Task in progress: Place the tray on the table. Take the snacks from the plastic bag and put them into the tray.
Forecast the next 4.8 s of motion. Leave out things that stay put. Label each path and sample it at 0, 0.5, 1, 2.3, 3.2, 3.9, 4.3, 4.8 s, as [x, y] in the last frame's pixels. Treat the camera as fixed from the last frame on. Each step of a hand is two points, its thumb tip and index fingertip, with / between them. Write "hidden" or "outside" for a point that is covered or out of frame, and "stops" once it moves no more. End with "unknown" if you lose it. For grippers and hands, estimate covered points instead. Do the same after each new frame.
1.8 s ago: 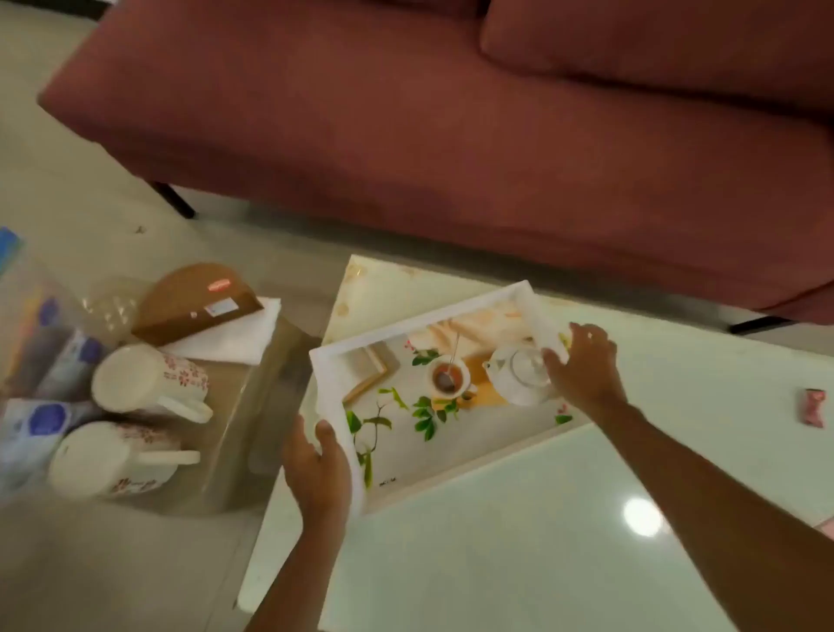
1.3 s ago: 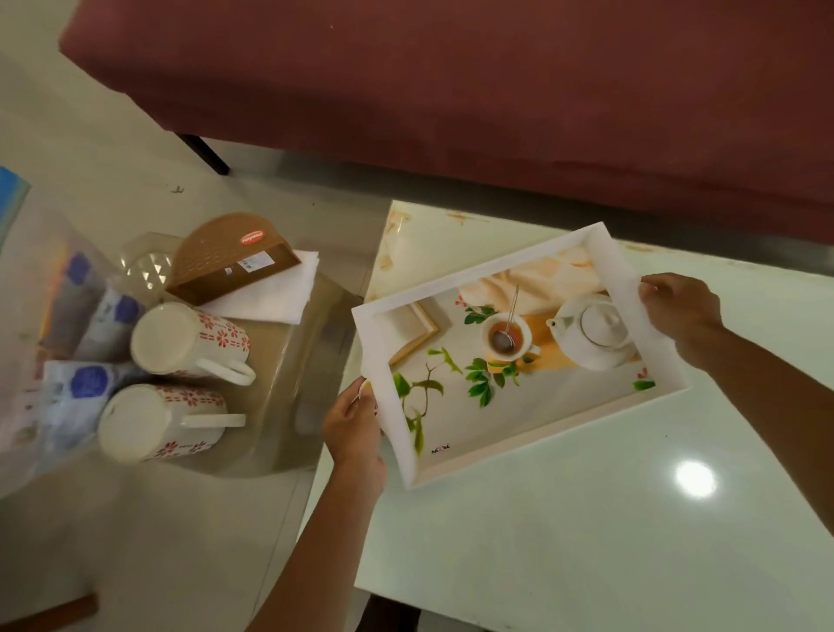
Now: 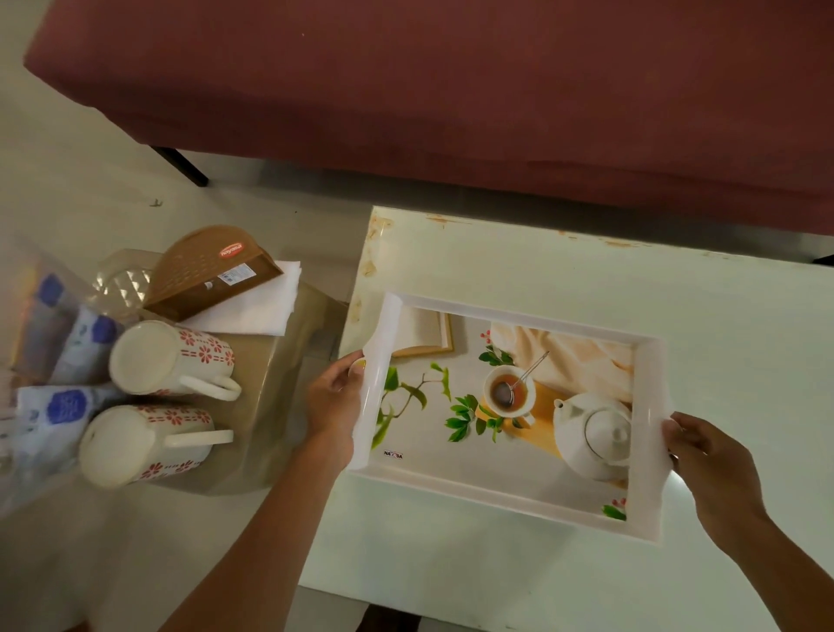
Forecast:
clear zip bag with blue seal: [50, 365] [50, 365] [50, 365] outside outside outside outside outside
left hand: [359, 367]/[363, 352] [318, 401]/[309, 379] outside unknown
right hand: [668, 427]/[664, 418] [647, 412]/[657, 389] [152, 505]/[152, 438] unknown

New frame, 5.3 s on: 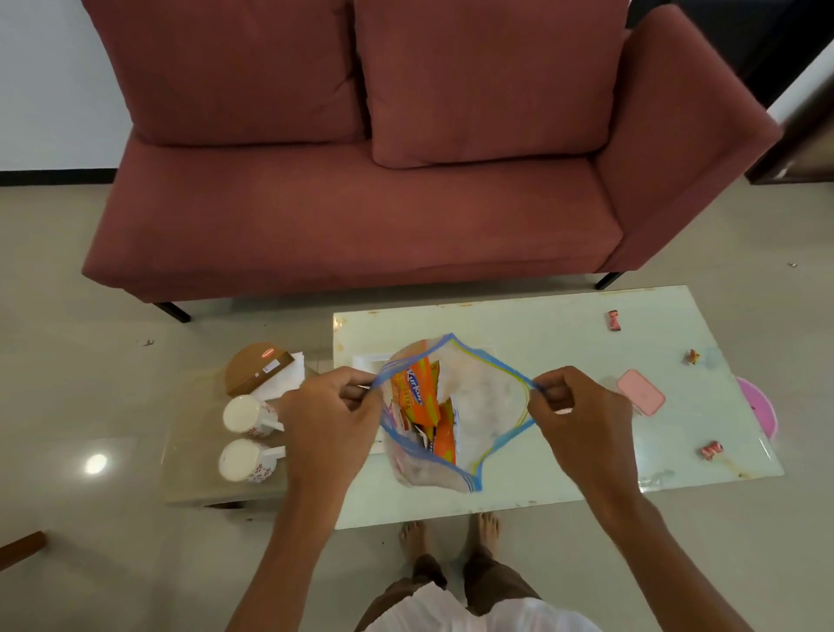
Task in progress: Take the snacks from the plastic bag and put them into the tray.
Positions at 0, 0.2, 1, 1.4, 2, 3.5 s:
clear zip bag with blue seal: [452, 412] [445, 428] [475, 432] [459, 438] [431, 413] [449, 387]
orange Kurkure snack packet: [417, 391] [417, 391] [520, 390] [609, 302] [487, 359] [473, 354]
orange Kurkure snack packet: hidden hidden hidden [412, 470] [412, 470] [454, 425]
left hand: [380, 379]/[372, 376] [401, 389]/[390, 387] [428, 406]/[417, 411] [398, 421]/[395, 420] [385, 408]/[382, 398] [421, 382]/[411, 375]
right hand: [533, 394]/[536, 386] [460, 430]/[465, 422] [504, 377]/[509, 383] [629, 271]/[612, 283] [496, 347]/[493, 350] [446, 398]/[452, 391]

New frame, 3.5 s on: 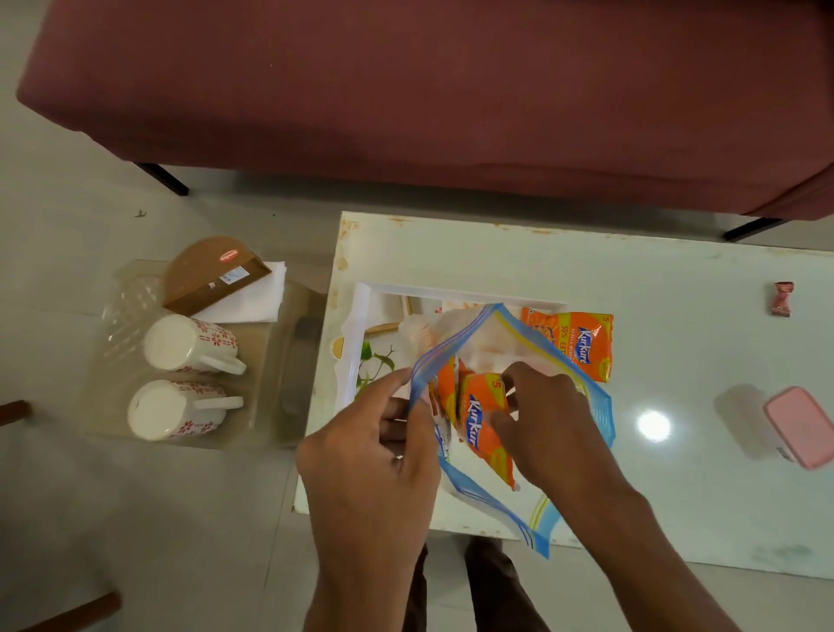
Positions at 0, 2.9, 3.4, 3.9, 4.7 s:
clear zip bag with blue seal: [502, 420] [462, 423] [401, 381] [395, 392] [455, 416]
orange Kurkure snack packet: [486, 424] hidden [565, 419] stops
orange Kurkure snack packet: [447, 388] [450, 390] [509, 352] [542, 332] [539, 337]
pink and green snack packet: [388, 489] [388, 489] [388, 489] [388, 489] [425, 401]
left hand: [440, 398]/[423, 366] [413, 393]/[404, 355] [311, 368]/[296, 331] [297, 389]/[283, 340] [383, 384]/[375, 349]
right hand: [486, 401]/[499, 387] [457, 359]/[460, 311] unknown

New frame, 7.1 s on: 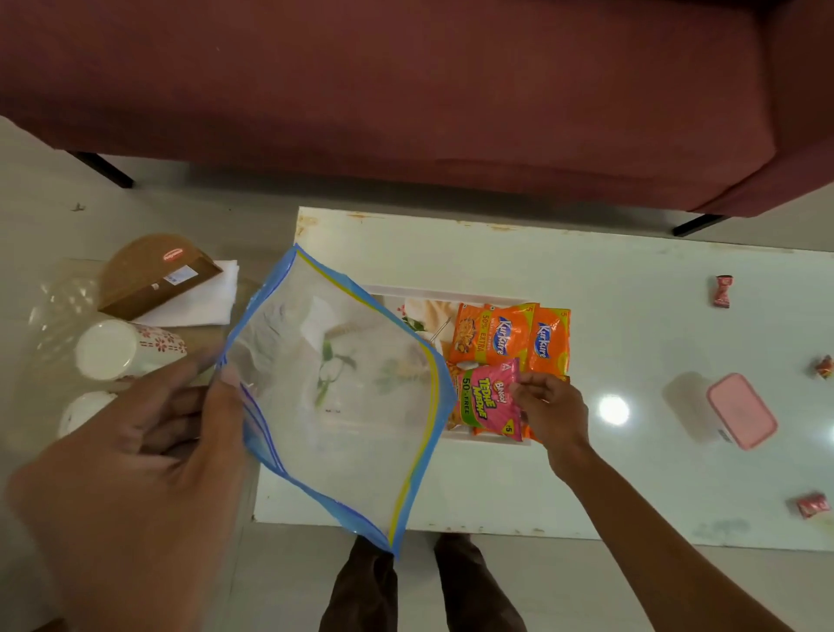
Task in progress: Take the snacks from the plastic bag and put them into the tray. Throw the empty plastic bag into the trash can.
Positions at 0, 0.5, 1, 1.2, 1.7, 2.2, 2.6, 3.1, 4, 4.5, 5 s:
clear zip bag with blue seal: hidden [411, 453] hidden hidden hidden outside outside outside outside outside outside
right hand: [513, 382]/[518, 380] [530, 459]/[541, 387] outside unknown

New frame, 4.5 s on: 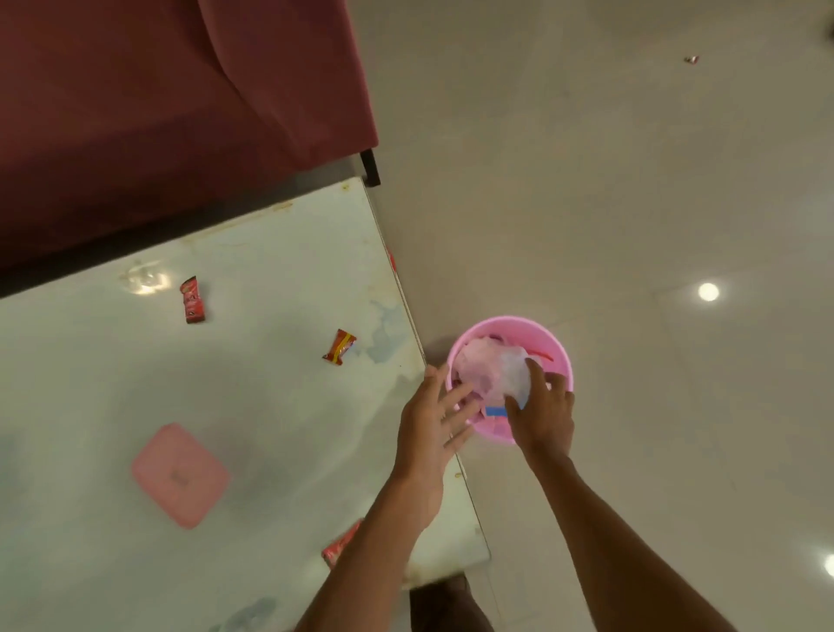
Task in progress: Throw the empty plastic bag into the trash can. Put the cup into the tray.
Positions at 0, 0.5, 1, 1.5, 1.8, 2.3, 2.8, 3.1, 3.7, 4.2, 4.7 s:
clear zip bag with blue seal: [506, 384] [475, 384] hidden hidden hidden hidden hidden hidden hidden hidden hidden
left hand: [440, 369]/[458, 363] [344, 376]/[383, 365] outside outside outside outside outside outside outside outside outside
right hand: [507, 401]/[532, 363] [485, 379]/[504, 348] outside outside outside outside outside outside outside outside outside

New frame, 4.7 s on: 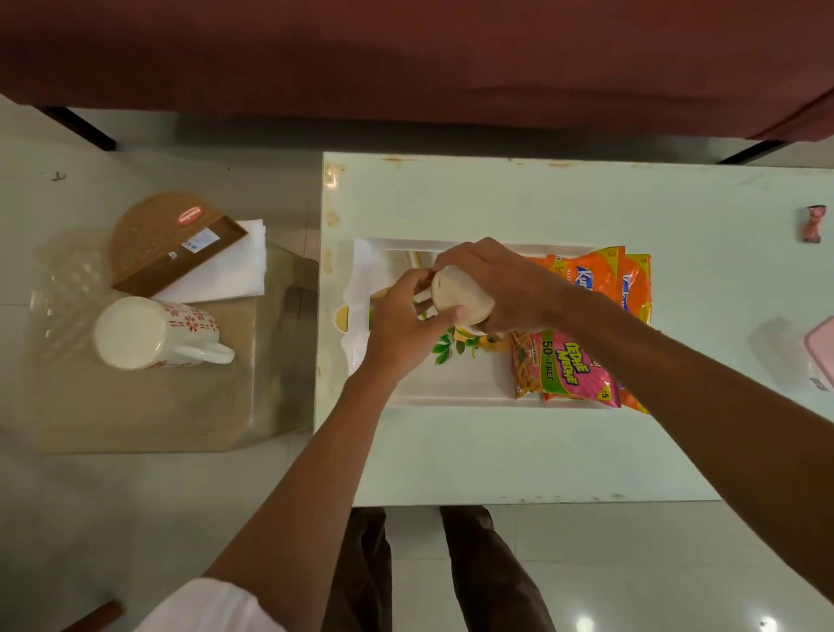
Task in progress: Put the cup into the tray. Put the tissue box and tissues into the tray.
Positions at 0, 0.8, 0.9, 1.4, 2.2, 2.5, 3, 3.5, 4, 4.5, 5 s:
white mug with red flowers: [460, 296] [472, 275] stops
white mug with red flowers: [154, 334] [154, 334] [154, 334] [154, 334] [153, 333] [160, 337] [367, 361] [467, 357] [467, 356] [479, 356] [479, 356]
left hand: [464, 310]/[438, 275] [466, 281]/[451, 252] [459, 278]/[443, 256] [169, 352]/[162, 329] [122, 329]/[130, 310] [125, 336]/[129, 314] [346, 362]/[335, 331] [460, 357]/[440, 333] [447, 359]/[423, 336] [83, 313]/[88, 300] [94, 265]/[123, 272]
right hand: [470, 327]/[439, 262] [473, 323]/[459, 236] [477, 320]/[477, 219] [385, 306]/[397, 257] [195, 360]/[197, 341] [214, 351]/[210, 331] [421, 386]/[416, 365] [513, 376]/[502, 369] [526, 373]/[505, 345] [317, 263]/[311, 249] [200, 225]/[214, 204]

